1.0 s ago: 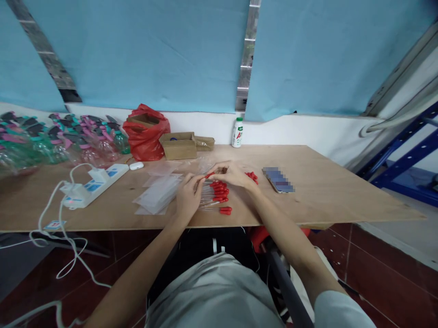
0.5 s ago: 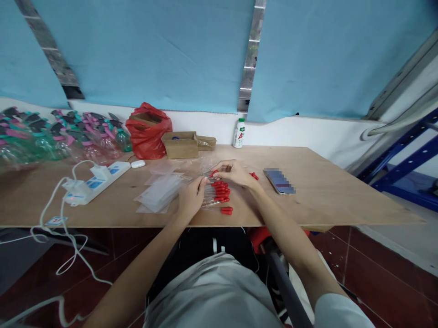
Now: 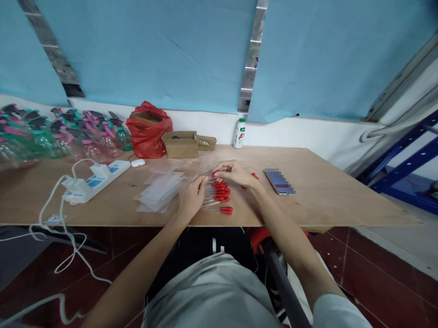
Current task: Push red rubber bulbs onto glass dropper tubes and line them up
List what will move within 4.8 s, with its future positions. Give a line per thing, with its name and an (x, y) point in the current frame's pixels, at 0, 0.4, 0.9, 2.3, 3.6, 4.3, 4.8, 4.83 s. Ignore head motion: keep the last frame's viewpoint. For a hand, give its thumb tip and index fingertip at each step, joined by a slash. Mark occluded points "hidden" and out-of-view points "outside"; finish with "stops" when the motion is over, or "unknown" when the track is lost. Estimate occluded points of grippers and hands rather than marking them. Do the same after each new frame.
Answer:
right hand: (215, 176)/(212, 173) (216, 180)/(214, 176) (215, 181)/(213, 178) (215, 180)/(211, 177) (221, 175)/(220, 175) (223, 169)/(220, 169) (224, 165)/(223, 166) (223, 164)/(222, 165)

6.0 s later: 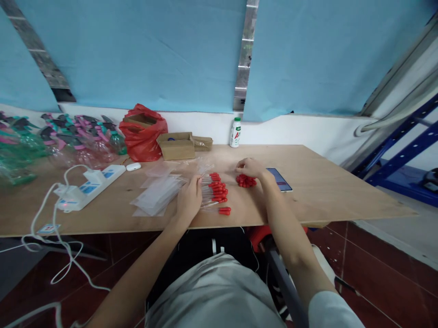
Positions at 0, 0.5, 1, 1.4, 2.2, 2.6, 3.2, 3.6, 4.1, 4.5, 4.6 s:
red rubber bulb: hidden hidden (233, 176) (229, 173) (239, 177) (239, 179) (225, 167) (214, 174) (210, 176) stops
right hand: (235, 169)/(237, 170) (240, 179)/(241, 178) (236, 166)/(236, 166) (228, 170)/(223, 171) (240, 178)/(238, 175) (241, 182)/(240, 180) (223, 165)/(227, 163) (213, 179)/(214, 173) (210, 180)/(213, 177) stops

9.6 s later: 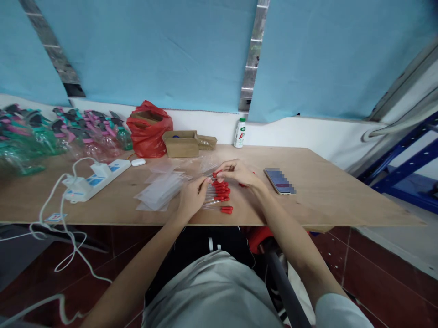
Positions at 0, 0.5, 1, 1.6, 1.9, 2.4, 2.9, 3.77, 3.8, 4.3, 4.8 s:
right hand: (217, 177)/(215, 174) (217, 177)/(214, 174) (216, 180)/(214, 177) (214, 181)/(211, 177) (216, 176)/(212, 172) (215, 178)/(212, 176) (213, 178)/(211, 178) (216, 180)/(207, 179) (215, 180)/(207, 179) (216, 178)/(206, 179) (216, 176)/(206, 172)

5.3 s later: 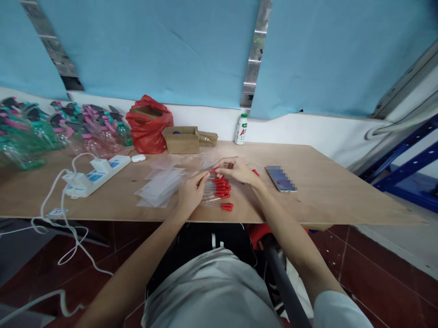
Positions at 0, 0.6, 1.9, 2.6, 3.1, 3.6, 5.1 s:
left hand: (207, 175)/(211, 174) (210, 177)/(214, 176) (198, 173)/(198, 168) (202, 176)/(206, 177) (205, 180)/(210, 181) stops
right hand: (216, 172)/(214, 169) (218, 174)/(215, 171) (221, 167)/(221, 166) (223, 167)/(220, 167) (214, 155)/(210, 154) unknown

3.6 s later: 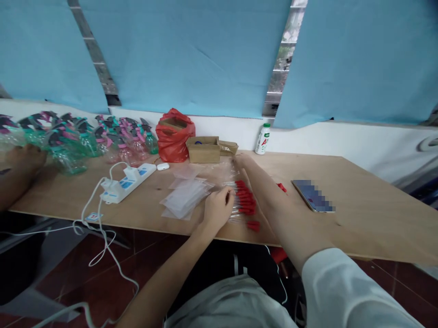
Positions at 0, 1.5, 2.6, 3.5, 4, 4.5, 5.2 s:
glass dropper tube: hidden (247, 175) (241, 179) (234, 188) stops
red rubber bulb: hidden hidden (252, 177) (240, 185) stops

